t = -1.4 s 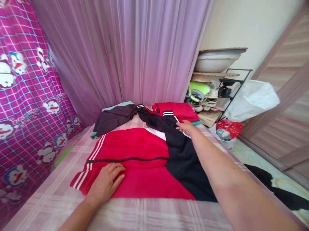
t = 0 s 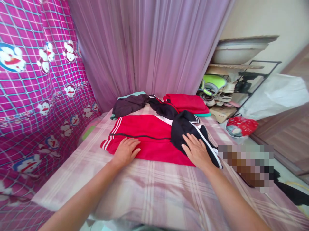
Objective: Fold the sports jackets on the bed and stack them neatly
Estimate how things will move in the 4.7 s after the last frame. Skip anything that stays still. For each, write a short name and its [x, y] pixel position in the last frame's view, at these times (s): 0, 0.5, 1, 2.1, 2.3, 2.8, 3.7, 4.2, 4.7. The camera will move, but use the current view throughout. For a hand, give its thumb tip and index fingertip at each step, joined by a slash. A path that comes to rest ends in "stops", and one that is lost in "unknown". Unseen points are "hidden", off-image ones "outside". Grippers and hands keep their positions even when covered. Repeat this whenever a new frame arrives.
left hand: [138, 148]/[140, 142] [110, 141]/[109, 139] [111, 146]/[105, 146] [109, 144]/[107, 142] [108, 144]/[105, 140] [124, 141]/[127, 138] [128, 140]/[131, 134] [132, 146]/[132, 137] [139, 136]/[136, 133]

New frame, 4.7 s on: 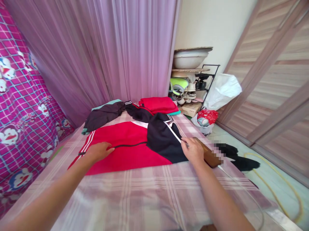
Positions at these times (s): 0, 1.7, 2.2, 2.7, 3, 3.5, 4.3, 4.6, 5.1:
left hand: [115, 148]/[113, 145] [135, 124]/[132, 121] [133, 150]/[130, 153] [148, 151]/[148, 151] [132, 129]/[134, 125] [133, 124]/[134, 124] [128, 127]/[130, 124] [121, 114]/[125, 112] [120, 139]/[119, 138]
right hand: [182, 142]/[180, 140] [182, 145]/[182, 147] [183, 147]/[184, 151] [172, 147]/[170, 145] [170, 141]/[171, 139] [172, 140]/[172, 141] stops

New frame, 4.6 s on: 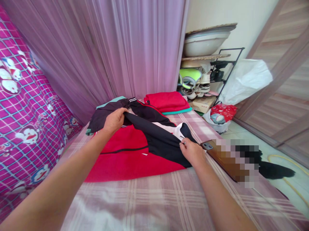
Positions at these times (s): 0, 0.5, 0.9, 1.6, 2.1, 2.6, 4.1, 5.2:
left hand: [123, 115]/[128, 112] [123, 142]/[123, 140] [115, 148]/[117, 141] [112, 154]/[115, 149] [130, 107]/[131, 100] [137, 162]/[138, 150] [87, 164]/[84, 164] [108, 167]/[110, 157]
right hand: [182, 143]/[182, 143] [182, 144]/[182, 145] [182, 144]/[183, 145] [183, 144]/[184, 144] [185, 142]/[185, 141] [173, 144]/[171, 141] [162, 157]/[161, 148] [161, 152]/[161, 144]

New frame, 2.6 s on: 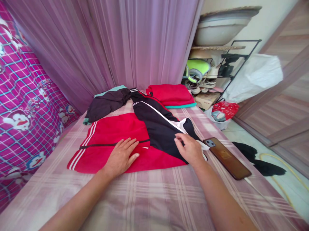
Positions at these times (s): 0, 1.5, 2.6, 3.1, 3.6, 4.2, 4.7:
left hand: [138, 155]/[139, 143] [85, 154]/[81, 154] [106, 159]/[108, 148] [137, 114]/[140, 113] [148, 110]/[149, 109] [108, 129]/[109, 131] [92, 150]/[97, 148]
right hand: [175, 139]/[173, 135] [163, 151]/[162, 142] [162, 146]/[162, 138] [180, 140]/[175, 138] [189, 143]/[188, 140] [196, 151]/[189, 149] [197, 153]/[190, 152]

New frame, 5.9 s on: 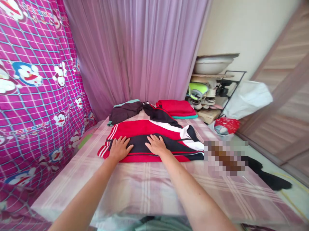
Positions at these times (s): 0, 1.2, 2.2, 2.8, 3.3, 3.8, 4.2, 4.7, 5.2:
left hand: [133, 146]/[131, 139] [132, 146]/[130, 139] [134, 147]/[131, 139] [134, 147]/[132, 140] [117, 129]/[118, 130] [117, 129]/[114, 130] [118, 127]/[114, 129] [114, 126]/[112, 128] [115, 128]/[113, 128]
right hand: [145, 142]/[146, 135] [206, 157]/[200, 154] [162, 138]/[158, 131] [153, 138]/[152, 131] [156, 143]/[155, 138] stops

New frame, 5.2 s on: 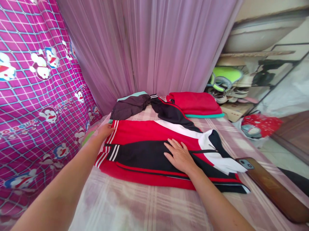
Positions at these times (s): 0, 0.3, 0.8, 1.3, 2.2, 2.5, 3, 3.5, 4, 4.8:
left hand: [115, 129]/[114, 128] [118, 127]/[118, 122] [125, 129]/[123, 124] [127, 129]/[123, 124] [131, 131]/[123, 124] [131, 131]/[123, 124] [130, 131]/[123, 124] [130, 130]/[123, 124] [131, 130]/[126, 124] [146, 155]/[144, 144]
right hand: [165, 152]/[164, 144] [173, 140]/[171, 135] [188, 122]/[190, 120] [165, 127]/[162, 124] [143, 126]/[144, 122] [148, 127]/[148, 123] [188, 130]/[191, 125] [183, 134]/[183, 129] [179, 150]/[177, 142] [189, 157]/[186, 150]

